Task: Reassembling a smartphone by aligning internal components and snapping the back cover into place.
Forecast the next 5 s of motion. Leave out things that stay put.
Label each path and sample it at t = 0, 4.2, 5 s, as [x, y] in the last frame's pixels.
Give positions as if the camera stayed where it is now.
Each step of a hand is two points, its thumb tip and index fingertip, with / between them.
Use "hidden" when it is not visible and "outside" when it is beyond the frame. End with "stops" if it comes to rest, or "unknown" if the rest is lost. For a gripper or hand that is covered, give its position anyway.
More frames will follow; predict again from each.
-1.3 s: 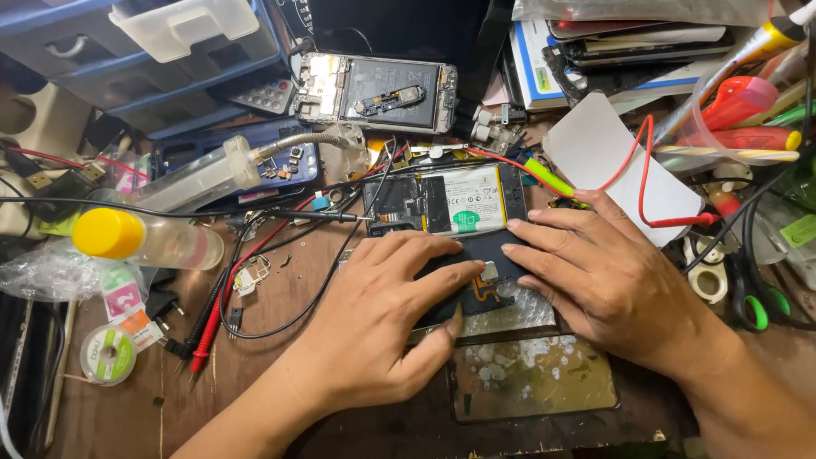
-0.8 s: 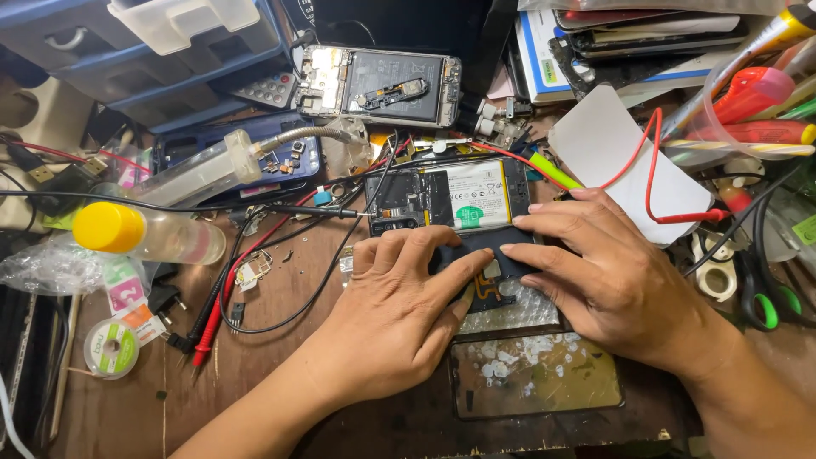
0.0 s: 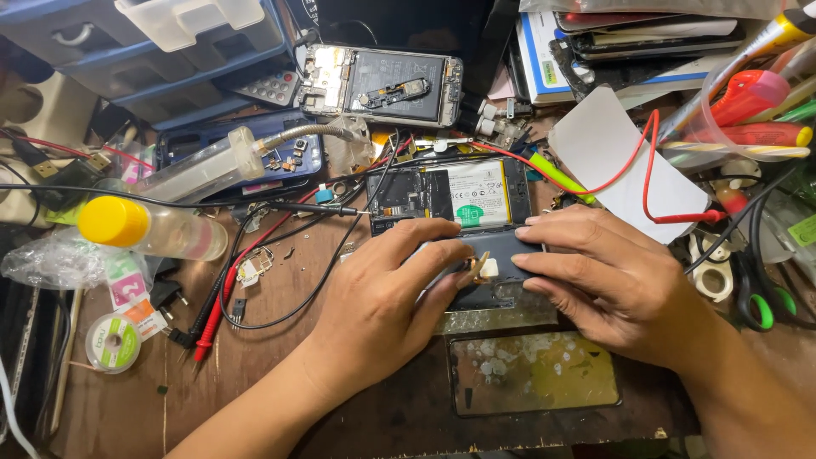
dark phone back cover with orange flex cable: [482, 264] [434, 9] [467, 253]
left hand: [457, 269]/[466, 252] outside/[334, 24] [483, 323]/[508, 273]
right hand: [532, 284]/[518, 259] [571, 261]/[571, 230] [531, 301]/[549, 227]

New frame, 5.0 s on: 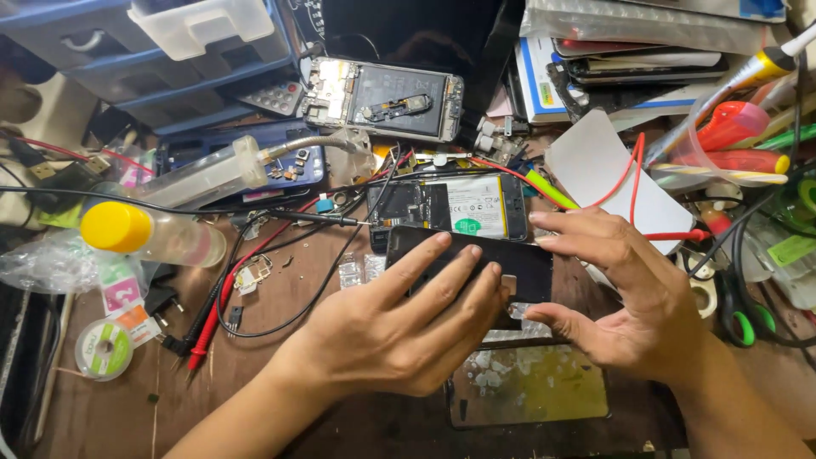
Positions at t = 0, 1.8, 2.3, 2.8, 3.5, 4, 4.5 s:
dark phone back cover with orange flex cable: [469, 265] [460, 296] [460, 294] [464, 296] [468, 300] [459, 296] [460, 297]
left hand: [484, 334]/[508, 286] [468, 355]/[465, 299] [468, 355]/[466, 298] [467, 360]/[467, 303] [466, 365]/[467, 302] stops

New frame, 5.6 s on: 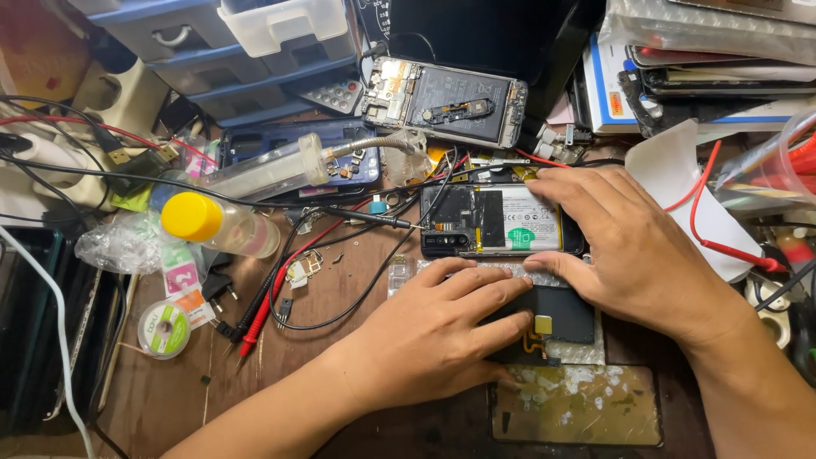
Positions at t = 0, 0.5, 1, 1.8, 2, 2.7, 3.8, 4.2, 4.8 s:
open smartphone with white battery and green sticker: [502, 221] [504, 220] [509, 220] [608, 180] stops
small clear plastic packet: [399, 274] [399, 274] [399, 274] [399, 274] [399, 274] hidden hidden [328, 185] [272, 48]
left hand: [509, 374]/[523, 318] [510, 376]/[521, 317] [510, 374]/[521, 318] [429, 275]/[435, 247] [373, 296]/[385, 262] [375, 297]/[369, 271] [378, 321]/[372, 313] [328, 183]/[311, 178] [238, 73]/[233, 34]
right hand: [529, 263]/[534, 187] [529, 259]/[533, 178] [531, 256]/[546, 188] [619, 201]/[663, 152] [616, 199]/[666, 153] [609, 202]/[661, 154] [625, 201]/[669, 155] stops

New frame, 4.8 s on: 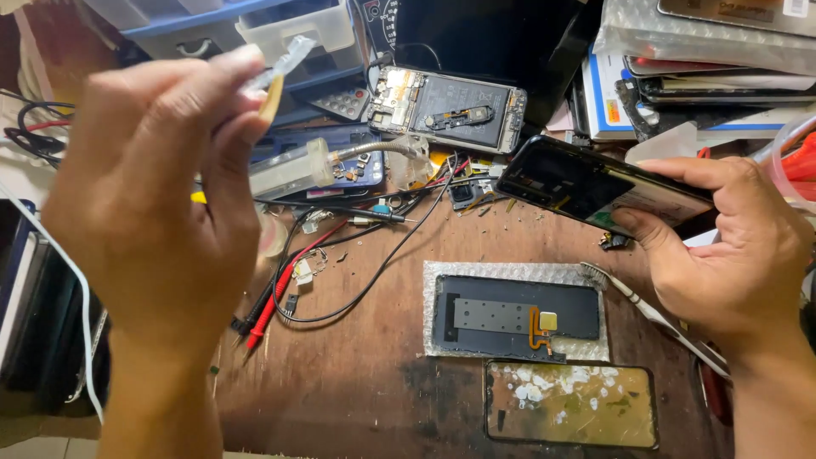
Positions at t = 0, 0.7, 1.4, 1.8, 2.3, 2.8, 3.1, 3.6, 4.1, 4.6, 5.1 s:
open smartphone with white battery and green sticker: [606, 189] [607, 187] [607, 191] [608, 190] [611, 186] [611, 189] [607, 192] [625, 181] [631, 179] [624, 184] [626, 184]
translucent white plastic drawer: [298, 28] [298, 28] [314, 61] [319, 68] [312, 64] hidden hidden hidden hidden hidden hidden
left hand: [252, 86]/[249, 52] [265, 67]/[282, 66] [271, 22]/[289, 35] [289, 34]/[296, 50] [271, 43]/[283, 76] [252, 23]/[229, 47] [285, 39]/[258, 59] [523, 335]/[506, 271] [529, 309]/[499, 262] [546, 325]/[517, 251] [533, 321]/[519, 228]
right hand: [619, 208]/[662, 163] [618, 211]/[664, 162] [623, 207]/[662, 164] [622, 203]/[664, 166] [625, 201]/[668, 162] [629, 205]/[666, 164] [627, 208]/[662, 166] [636, 197]/[684, 157] stops

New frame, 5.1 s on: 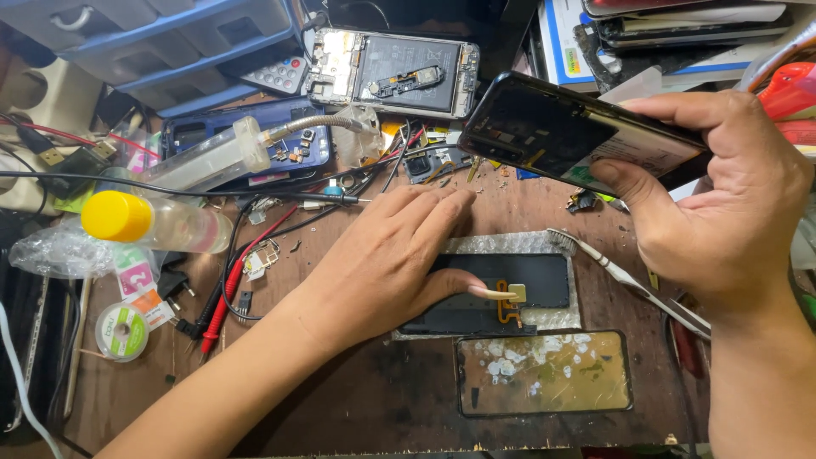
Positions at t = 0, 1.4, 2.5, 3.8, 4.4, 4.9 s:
dark phone back cover with orange flex cable: [485, 293] [485, 293] [485, 293] [483, 305] [591, 279] [564, 324]
open smartphone with white battery and green sticker: [584, 139] [587, 136] [539, 197] [442, 179] [433, 172] [463, 207]
left hand: [493, 296]/[473, 197] [489, 355]/[479, 238] [470, 320]/[430, 229] [384, 169]/[397, 175] [375, 168]/[383, 145] [411, 208]/[413, 182]
right hand: [594, 151]/[645, 106] [597, 151]/[648, 102] [563, 214]/[562, 155] [528, 394]/[526, 273] [661, 348]/[638, 197] [636, 400]/[573, 281]

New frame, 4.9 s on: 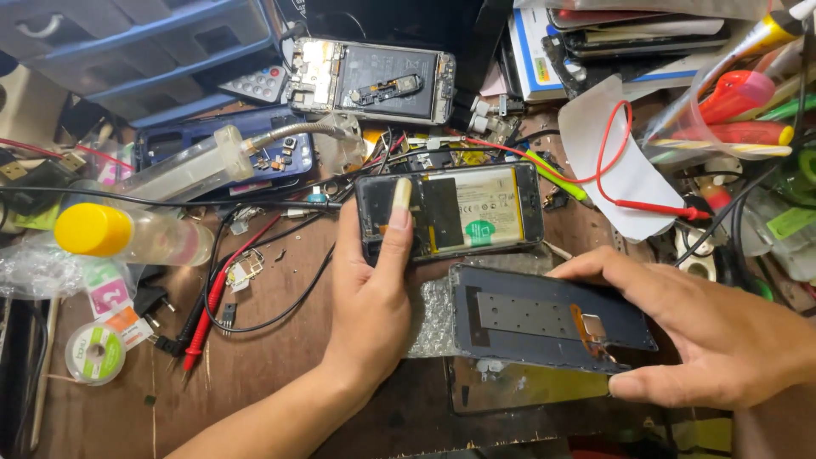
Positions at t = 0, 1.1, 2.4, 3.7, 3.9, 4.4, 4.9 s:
dark phone back cover with orange flex cable: [551, 319] [543, 230] [483, 226] [620, 217] [521, 242] [449, 243] [467, 246]
open smartphone with white battery and green sticker: [450, 212] [425, 218] [456, 231] [479, 239] [477, 241] [452, 254] [464, 255]
left hand: [400, 214]/[400, 189] [388, 206]/[399, 182] [401, 203]/[413, 181] [400, 209]/[430, 215] [402, 212]/[435, 218] [384, 214]/[423, 173] [393, 215]/[434, 203]
right hand: [620, 386]/[555, 278] [581, 306]/[582, 173] [522, 288]/[536, 170] [600, 289]/[647, 105] [495, 318]/[505, 145] [439, 302]/[422, 200] [502, 299]/[439, 208]

